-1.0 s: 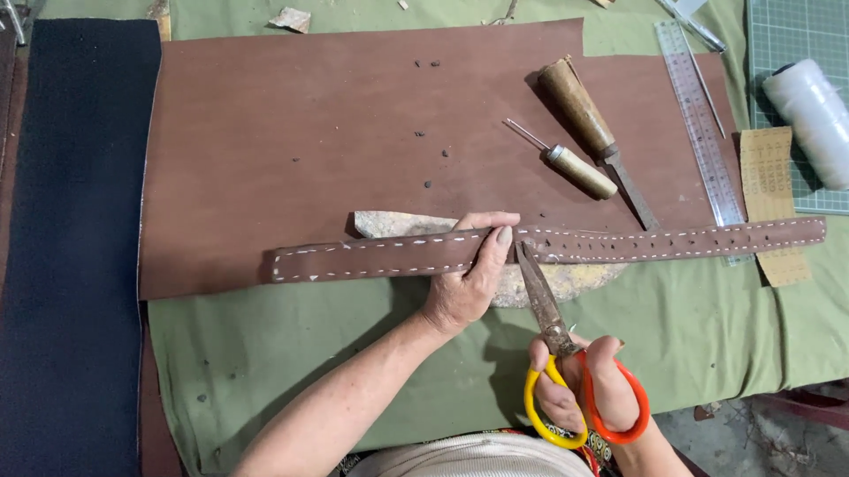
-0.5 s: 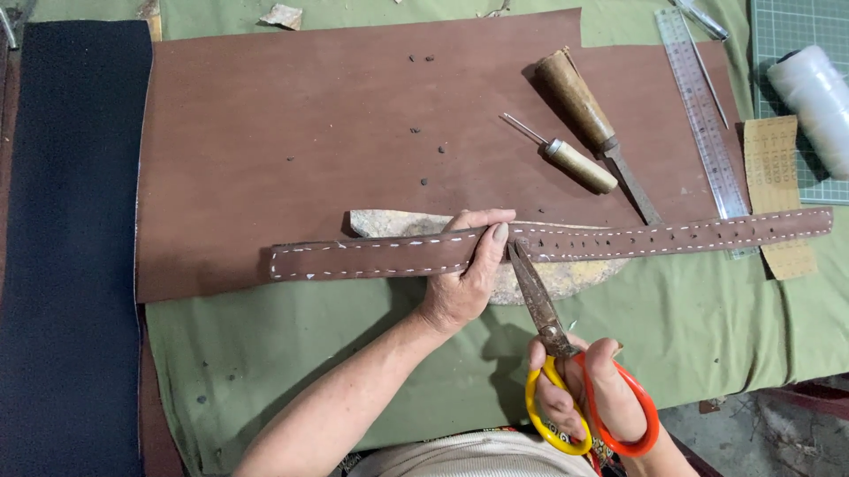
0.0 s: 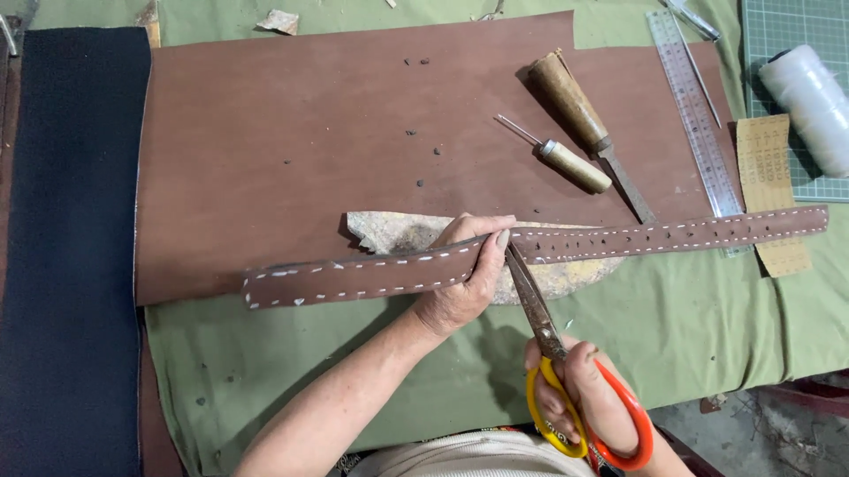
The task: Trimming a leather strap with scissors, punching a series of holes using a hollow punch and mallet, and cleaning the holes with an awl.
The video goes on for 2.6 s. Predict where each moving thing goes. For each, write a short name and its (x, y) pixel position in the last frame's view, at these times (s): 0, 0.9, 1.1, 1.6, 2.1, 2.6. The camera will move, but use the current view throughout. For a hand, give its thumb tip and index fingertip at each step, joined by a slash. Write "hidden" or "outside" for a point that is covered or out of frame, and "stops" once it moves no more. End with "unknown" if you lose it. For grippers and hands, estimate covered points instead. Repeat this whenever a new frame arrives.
brown stitched leather strap: (547, 244) (546, 243) (539, 240) (557, 227) (574, 225) (572, 231)
scissors with red and yellow handles: (554, 352) (544, 345) (542, 345) (548, 336) (561, 334) (558, 338)
left hand: (499, 233)/(510, 222) (491, 226)/(500, 220) (495, 230)/(497, 217) (505, 251)/(495, 197) (523, 264)/(569, 269) (506, 251)/(519, 258)
right hand: (588, 340)/(526, 368) (547, 356)/(517, 353) (533, 353)/(520, 353) (535, 344)/(524, 344) (565, 339)/(532, 349) (556, 347)/(532, 350)

